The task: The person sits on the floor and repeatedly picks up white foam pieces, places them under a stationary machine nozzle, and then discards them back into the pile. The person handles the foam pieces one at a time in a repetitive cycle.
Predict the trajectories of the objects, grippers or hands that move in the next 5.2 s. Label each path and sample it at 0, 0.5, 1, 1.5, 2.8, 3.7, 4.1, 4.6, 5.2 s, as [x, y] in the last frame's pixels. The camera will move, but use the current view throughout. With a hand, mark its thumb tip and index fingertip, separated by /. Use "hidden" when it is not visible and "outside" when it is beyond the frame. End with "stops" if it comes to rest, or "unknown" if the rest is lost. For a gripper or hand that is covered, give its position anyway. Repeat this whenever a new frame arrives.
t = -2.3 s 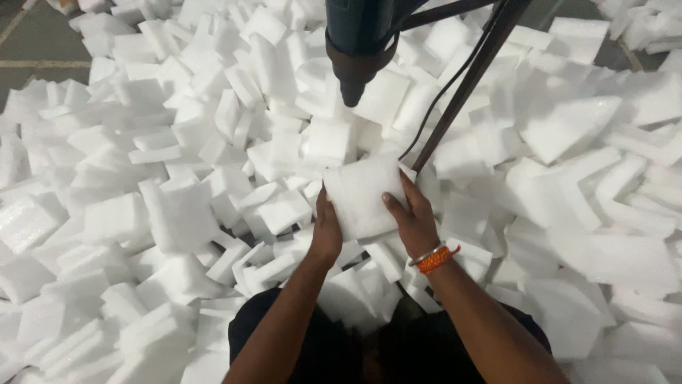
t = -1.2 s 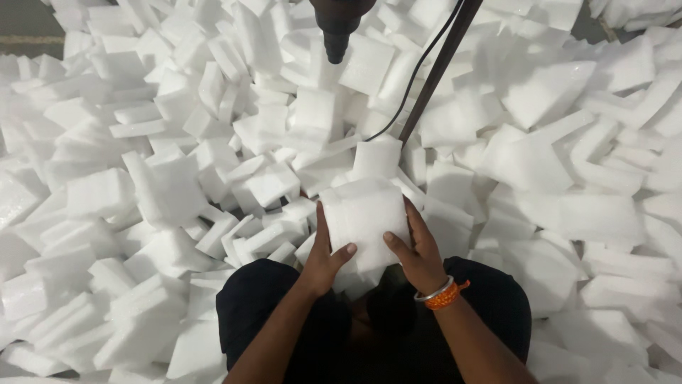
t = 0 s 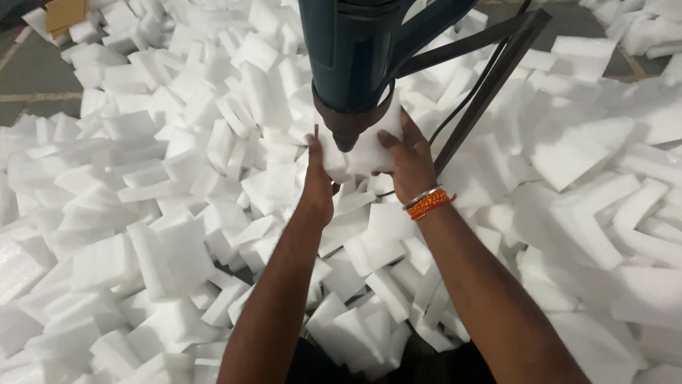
white foam corner piece: [360, 144] [363, 198] [382, 302] [389, 301] [355, 191] outside hidden hidden hidden
left hand: [310, 133]/[331, 133] [332, 209]/[322, 183] [374, 365]/[338, 284] [353, 324]/[355, 279] [312, 187]/[332, 174] outside outside outside outside
right hand: [381, 135]/[388, 104] [380, 202]/[390, 173] [415, 293]/[402, 278] [416, 280]/[422, 252] [385, 160]/[391, 140] [379, 279]/[373, 275] [354, 275]/[355, 276] [393, 356]/[389, 344] [318, 381]/[336, 332]

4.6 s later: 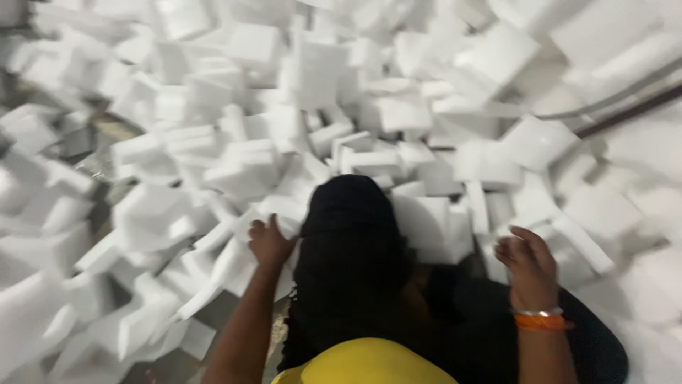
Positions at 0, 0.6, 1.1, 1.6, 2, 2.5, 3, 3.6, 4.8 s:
white foam square: [424, 227] [423, 219] [514, 236] [575, 230] [561, 234] [531, 242] [526, 245] [554, 194] [627, 87]
white L-shaped foam piece: hidden hidden hidden [460, 221] [442, 206] [464, 230] [469, 224] [489, 185] [558, 83]
left hand: [298, 238]/[271, 216] [297, 204]/[278, 192] [467, 285]/[477, 222] [442, 233]/[448, 186] [433, 207]/[429, 190] [471, 233]/[462, 209] [484, 232]/[469, 191] [493, 170]/[493, 166] [571, 56]/[567, 31]
right hand: [517, 239]/[512, 230] [421, 225]/[453, 200] [543, 238]/[522, 215] [552, 244]/[590, 221] [548, 247]/[587, 224] [524, 254]/[566, 230] [536, 252]/[562, 230] [568, 198]/[572, 180] [626, 88]/[633, 69]

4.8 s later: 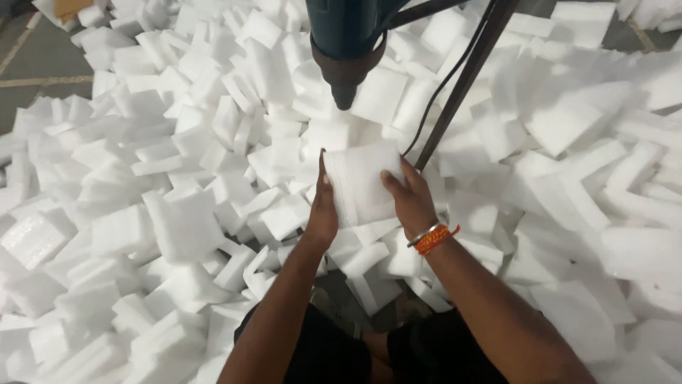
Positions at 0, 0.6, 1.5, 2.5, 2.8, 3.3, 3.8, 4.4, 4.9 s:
white foam square: [374, 181] [391, 261] [390, 203] [362, 136] [374, 201] [393, 269] [384, 243] [363, 104] [361, 159]
white L-shaped foam piece: [337, 189] [360, 267] [351, 210] [325, 146] [341, 211] [352, 271] [347, 237] [321, 115] [321, 156]
left hand: [324, 174]/[321, 148] [375, 323]/[339, 250] [347, 226]/[334, 195] [314, 154]/[312, 134] [339, 218]/[322, 193] [347, 265]/[351, 261] [362, 276]/[330, 210] [298, 87]/[309, 83] [320, 174]/[307, 138]
right hand: [383, 173]/[383, 152] [410, 242]/[402, 235] [408, 206]/[414, 178] [376, 137]/[385, 110] [392, 199]/[397, 175] [410, 257]/[416, 219] [405, 204]/[397, 188] [380, 53]/[372, 55] [384, 125]/[376, 114]

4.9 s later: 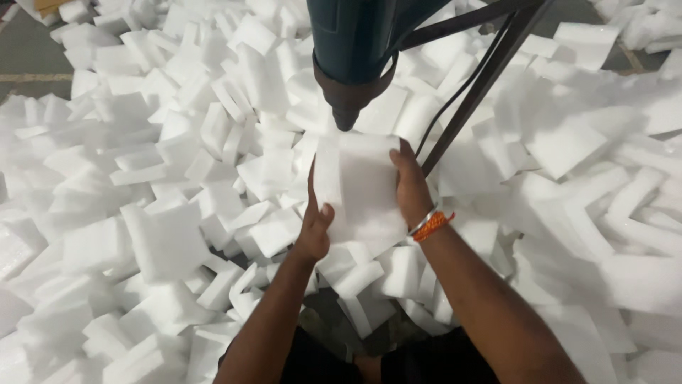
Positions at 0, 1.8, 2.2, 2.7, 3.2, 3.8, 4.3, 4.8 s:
white L-shaped foam piece: hidden outside [273, 310] [284, 318] [330, 332] [322, 362] [327, 356] [319, 192]
white foam square: hidden hidden [379, 284] [351, 301] [376, 308] [379, 312] [388, 305] [369, 172]
left hand: [327, 205]/[314, 164] outside [248, 313]/[224, 300] [280, 308]/[259, 279] [293, 315]/[327, 301] [320, 382]/[313, 299] [325, 380]/[321, 297] [290, 184]/[319, 172]
right hand: [395, 152]/[387, 138] [371, 357]/[370, 342] [331, 331]/[336, 297] [362, 328]/[365, 291] [375, 339]/[363, 337] [380, 340]/[396, 295] [375, 332]/[383, 302] [383, 180]/[386, 166]

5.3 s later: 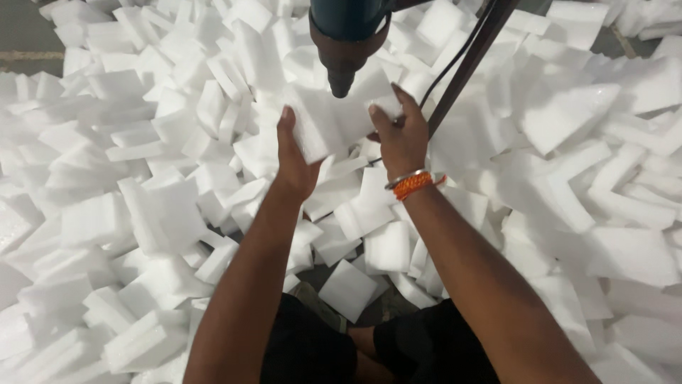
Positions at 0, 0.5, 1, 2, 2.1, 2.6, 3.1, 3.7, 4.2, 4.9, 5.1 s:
white L-shaped foam piece: [318, 123] [335, 250] [339, 279] [341, 253] [340, 259] [346, 273] [347, 261] [327, 123] [327, 90] [339, 193] [340, 200]
white foam square: [370, 101] [390, 265] [422, 238] [410, 249] [385, 262] [388, 267] [388, 260] [370, 118] [368, 82] [373, 183] [376, 192]
left hand: [282, 110]/[318, 98] [292, 244]/[327, 238] [352, 280]/[330, 260] [342, 267]/[316, 246] [345, 268]/[322, 244] [350, 283]/[343, 246] [350, 257]/[338, 227] [316, 111]/[332, 109] [303, 66]/[321, 57] [326, 186]/[325, 165] [330, 196]/[327, 172]
right hand: [372, 110]/[388, 87] [371, 286]/[391, 237] [428, 267]/[445, 237] [417, 272]/[439, 238] [400, 279]/[426, 241] [400, 282]/[417, 243] [402, 273]/[414, 235] [389, 112]/[383, 96] [384, 66]/[382, 51] [383, 182]/[391, 157] [384, 192]/[391, 167]

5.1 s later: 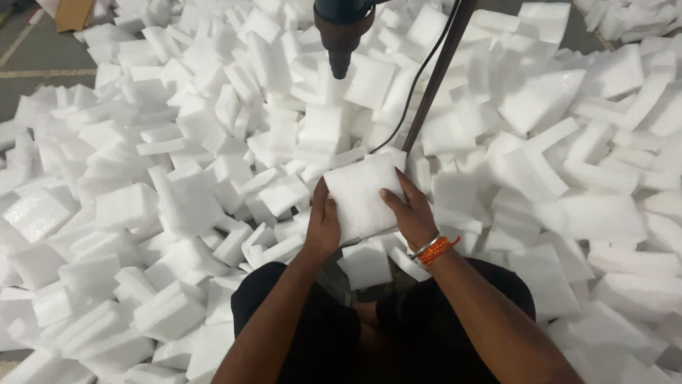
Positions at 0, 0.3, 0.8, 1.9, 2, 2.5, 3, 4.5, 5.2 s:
white L-shaped foam piece: [341, 203] [353, 217] [345, 210] [316, 69] [318, 72] [336, 149] [341, 195] [316, 89] [304, 220]
white foam square: [375, 194] [383, 212] [378, 206] [359, 59] [360, 62] [370, 143] [375, 189] [353, 83] [341, 221]
left hand: [331, 199]/[327, 177] [359, 245]/[333, 189] [365, 236]/[337, 188] [295, 57]/[310, 61] [295, 64]/[314, 62] [327, 149]/[321, 129] [345, 217]/[321, 173] [296, 52]/[312, 60] [316, 235]/[298, 217]
right hand: [382, 192]/[389, 170] [404, 188]/[394, 182] [388, 226]/[404, 186] [366, 50]/[376, 24] [364, 58]/[376, 32] [374, 152]/[386, 127] [387, 191]/[385, 177] [362, 58]/[366, 57] [353, 200]/[360, 179]

